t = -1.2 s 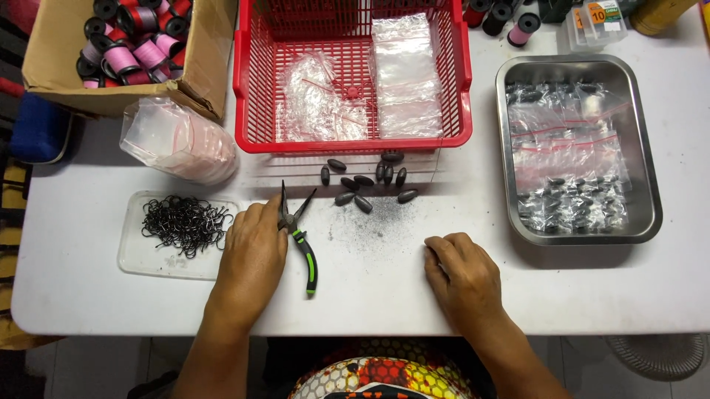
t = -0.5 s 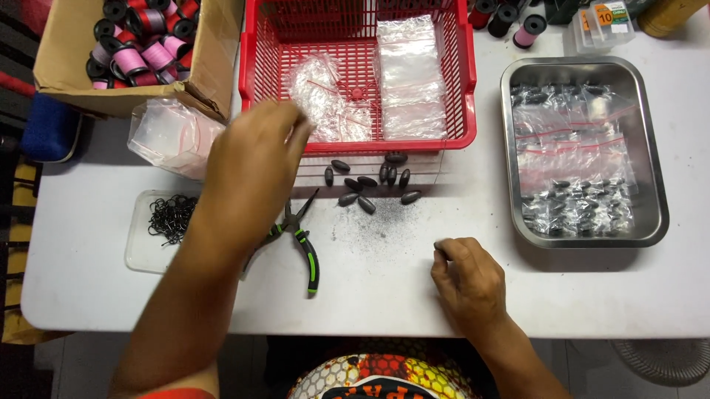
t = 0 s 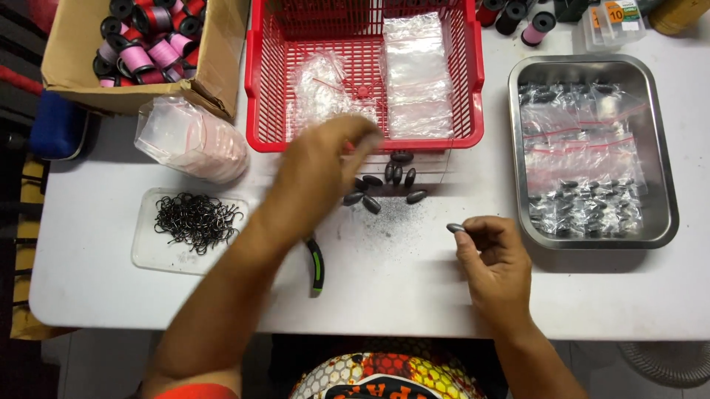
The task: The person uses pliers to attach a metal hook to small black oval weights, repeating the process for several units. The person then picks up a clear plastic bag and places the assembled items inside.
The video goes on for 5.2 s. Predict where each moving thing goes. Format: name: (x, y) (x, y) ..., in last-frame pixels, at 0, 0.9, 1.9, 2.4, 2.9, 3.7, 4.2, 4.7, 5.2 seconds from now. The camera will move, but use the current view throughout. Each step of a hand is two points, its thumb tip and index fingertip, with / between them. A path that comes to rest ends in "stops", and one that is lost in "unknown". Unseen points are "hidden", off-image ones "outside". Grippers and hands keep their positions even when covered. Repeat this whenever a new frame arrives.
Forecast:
small black oval weight: (456, 228) (406, 212) hidden hidden hidden (364, 218) (372, 223) (371, 223) (366, 226)
small clear zip bag: (323, 88) (303, 83) (299, 73) (396, 126) (403, 136) (376, 125) (381, 127) stops
left hand: (381, 146)/(381, 137) (407, 215)/(400, 210) (395, 206)/(389, 204) (406, 203)/(403, 202) (404, 205)/(403, 210) (364, 214)/(363, 224) (375, 224)/(373, 233) (372, 223)/(372, 233) (368, 227)/(368, 234)
right hand: (461, 238)/(469, 227) (329, 86)/(334, 79) (338, 65)/(329, 53) (411, 142)/(419, 150) (399, 153)/(411, 154) (392, 154)/(396, 143) (393, 153)/(394, 148) (395, 154)/(391, 147) (391, 157)/(388, 147)

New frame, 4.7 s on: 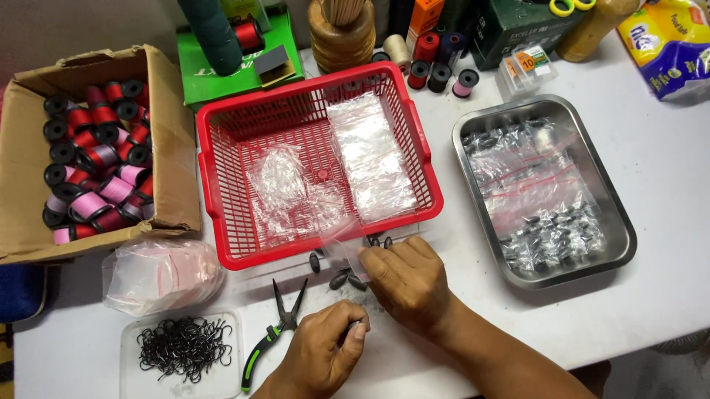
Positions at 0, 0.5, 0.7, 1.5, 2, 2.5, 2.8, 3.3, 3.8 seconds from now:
right hand: (366, 261)/(361, 253) (364, 263)/(358, 251) (361, 265)/(358, 253) (361, 265)/(358, 253) (358, 264)/(356, 254) (362, 268)/(355, 258) (357, 269)/(353, 257) (369, 254)/(368, 239) (365, 258)/(364, 244)

